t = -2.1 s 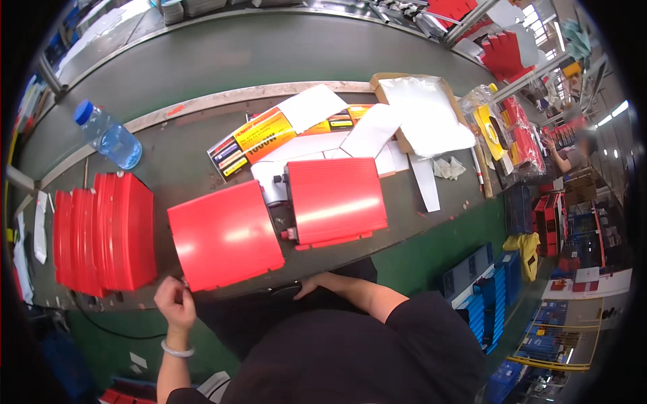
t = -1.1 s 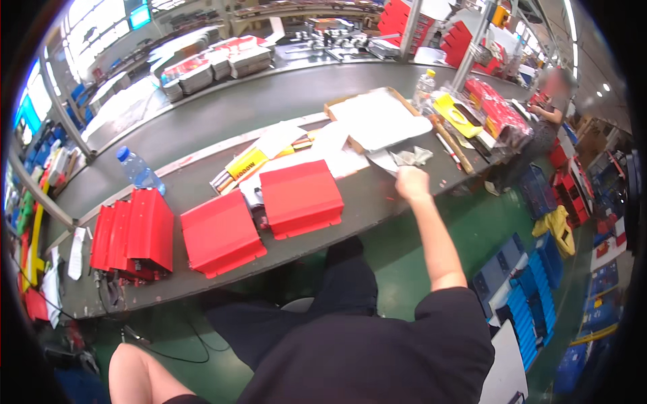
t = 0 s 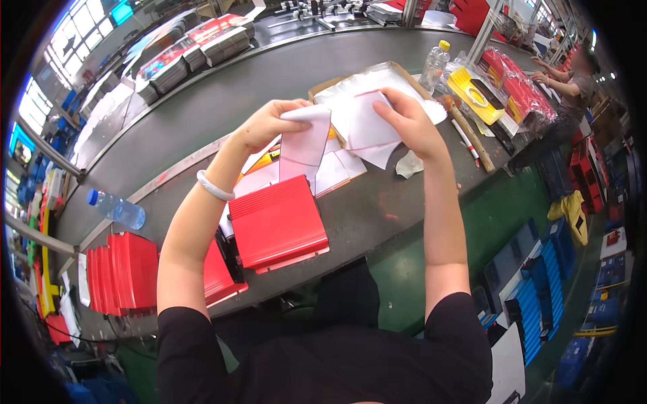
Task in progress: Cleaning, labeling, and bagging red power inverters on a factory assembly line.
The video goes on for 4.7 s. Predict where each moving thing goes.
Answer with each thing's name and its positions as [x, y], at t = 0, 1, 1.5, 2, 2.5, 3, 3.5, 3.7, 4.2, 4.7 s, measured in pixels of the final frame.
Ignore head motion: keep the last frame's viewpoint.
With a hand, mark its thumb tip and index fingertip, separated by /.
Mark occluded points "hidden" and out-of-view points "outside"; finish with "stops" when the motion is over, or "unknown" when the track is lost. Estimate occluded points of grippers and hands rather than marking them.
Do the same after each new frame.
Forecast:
bunch of white backing papers: [303, 141] [216, 116] [175, 164] [209, 165] [180, 187] [211, 174] [165, 180] [157, 207] [156, 210] [156, 220]
white backing paper strip: [336, 170] [329, 160] [324, 155] [324, 132] [272, 87] [187, 78] hidden hidden hidden hidden
white backing paper strip: hidden hidden hidden hidden [253, 233] [253, 233] [253, 233] [287, 177] [375, 211] [397, 224]
left hand: [306, 128]/[314, 119] [147, 71]/[146, 64] [111, 120]/[112, 103] [148, 133]/[159, 116] [149, 138]/[159, 108] [158, 105]/[172, 79] [109, 136]/[118, 112] [105, 148]/[113, 130] [103, 155]/[110, 136] [108, 163]/[116, 141]
right hand: [374, 107]/[368, 100] [319, 170]/[352, 155] [326, 167]/[333, 156] [343, 113]/[350, 107] [290, 23]/[303, 13] [185, 58]/[194, 27] [300, 114]/[303, 106] [330, 174]/[330, 153] [383, 247]/[383, 212] [428, 211]/[426, 207]

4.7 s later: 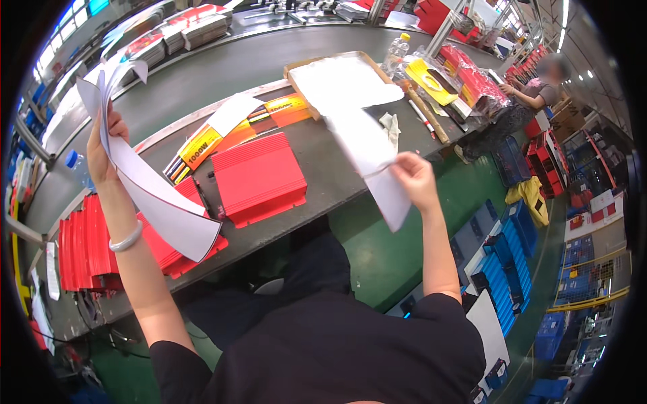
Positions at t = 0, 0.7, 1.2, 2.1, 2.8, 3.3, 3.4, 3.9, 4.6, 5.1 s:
yellow 1000W label sticker: hidden hidden hidden hidden hidden hidden hidden hidden [222, 136] [187, 138]
bunch of white backing papers: [136, 177] [218, 207] [193, 344] hidden hidden hidden hidden hidden hidden hidden
left hand: [97, 116]/[108, 96] [166, 178]/[164, 152] [158, 345]/[146, 345] [210, 306]/[195, 306] [215, 309]/[198, 308] [170, 336]/[157, 334] [210, 315]/[196, 307] [212, 315]/[196, 305] [192, 311]/[187, 278] [163, 184]/[145, 168]
right hand: [391, 168]/[390, 164] [252, 175]/[235, 141] [214, 345]/[200, 333] [224, 226]/[222, 220] [242, 231]/[236, 222] [264, 248]/[260, 241] [270, 254]/[267, 248] [287, 288]/[275, 283] [198, 168]/[179, 141] [182, 156]/[172, 135]

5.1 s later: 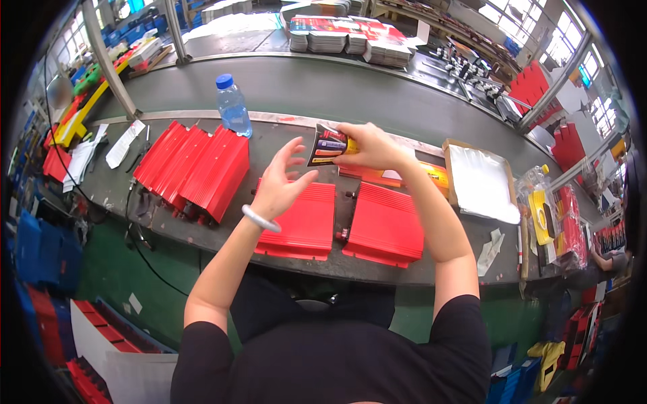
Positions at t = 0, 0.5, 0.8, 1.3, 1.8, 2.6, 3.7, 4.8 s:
yellow 1000W label sticker: [349, 147] [377, 163] [369, 172] [367, 177] [379, 180] [375, 172] [420, 146] [403, 186]
left hand: [308, 171]/[299, 145] [334, 187]/[339, 181] [331, 195]/[335, 190] [340, 207]/[345, 200] [361, 211]/[364, 205] [361, 197]/[361, 198] [317, 169]/[325, 163] [348, 175]/[352, 170]
right hand: [337, 160]/[336, 135] [366, 165]/[369, 129] [345, 199]/[348, 190] [354, 209]/[356, 199] [375, 214]/[376, 203] [371, 197]/[374, 193] [434, 174]/[432, 168] [437, 203]/[445, 194]

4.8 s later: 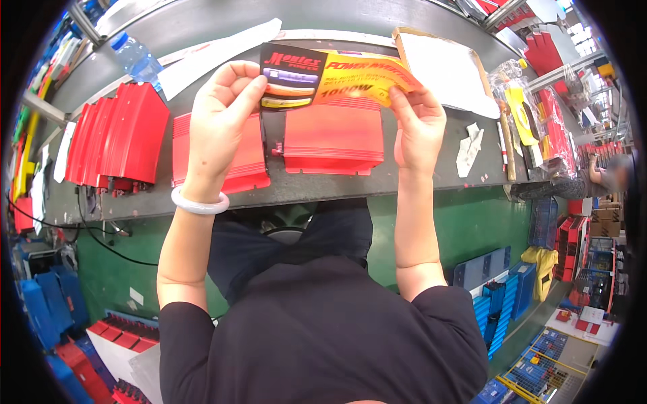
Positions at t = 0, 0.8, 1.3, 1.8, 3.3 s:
yellow 1000W label sticker: [342, 79] [341, 117] [357, 113] [351, 121] [348, 133]
left hand: [257, 79]/[263, 73] [290, 106]/[297, 107] [300, 116]/[297, 112] [294, 123]/[289, 113] [301, 134]/[291, 105]
right hand: [390, 92]/[399, 80] [389, 128]/[394, 116] [403, 127]/[409, 117] [397, 132]/[418, 113] [395, 134]/[415, 110]

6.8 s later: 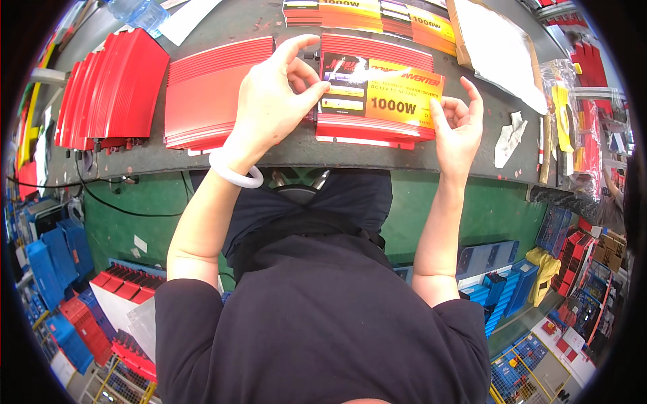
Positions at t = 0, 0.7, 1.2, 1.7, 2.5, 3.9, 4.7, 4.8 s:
yellow 1000W label sticker: [382, 90] [382, 92] [387, 86] [403, 93] [389, 93] [387, 99] stops
left hand: [325, 87]/[315, 43] [323, 87]/[297, 25] [321, 86]/[294, 17] [329, 127]/[327, 78] [350, 138]/[336, 67] [334, 129]/[315, 66] [305, 122]/[304, 77] [308, 122]/[306, 78]
right hand: [431, 102]/[459, 81] [430, 107]/[461, 84] [426, 106]/[454, 86] [323, 155]/[339, 91] [381, 139]/[404, 97] [430, 108]/[440, 93] [477, 51]/[484, 50] [480, 51]/[486, 51]

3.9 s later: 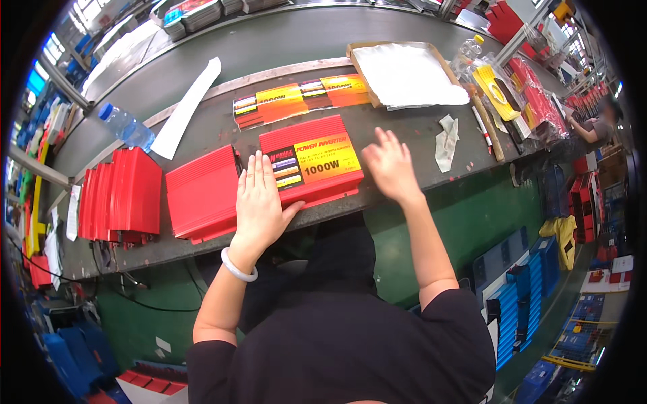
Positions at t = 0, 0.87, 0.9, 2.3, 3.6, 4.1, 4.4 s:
red power inverter: [310, 162] [310, 162] [310, 162] [321, 138] stops
yellow 1000W label sticker: [313, 163] [313, 163] [313, 163] [322, 161] [327, 158] stops
clear plastic bag: hidden [404, 77] [404, 77] [411, 76] [404, 79] [420, 67] [386, 48]
left hand: [295, 201]/[265, 158] [270, 201]/[258, 168] [272, 200]/[260, 169] [301, 164]/[270, 137] [325, 48]/[319, 35] [383, 44]/[377, 51] [356, 12]/[359, 15]
right hand: [365, 155]/[372, 139] [397, 86]/[403, 81] [398, 84]/[404, 81] [390, 94]/[391, 79] [405, 67]/[401, 69] [382, 60]/[383, 56] [392, 42]/[398, 34]

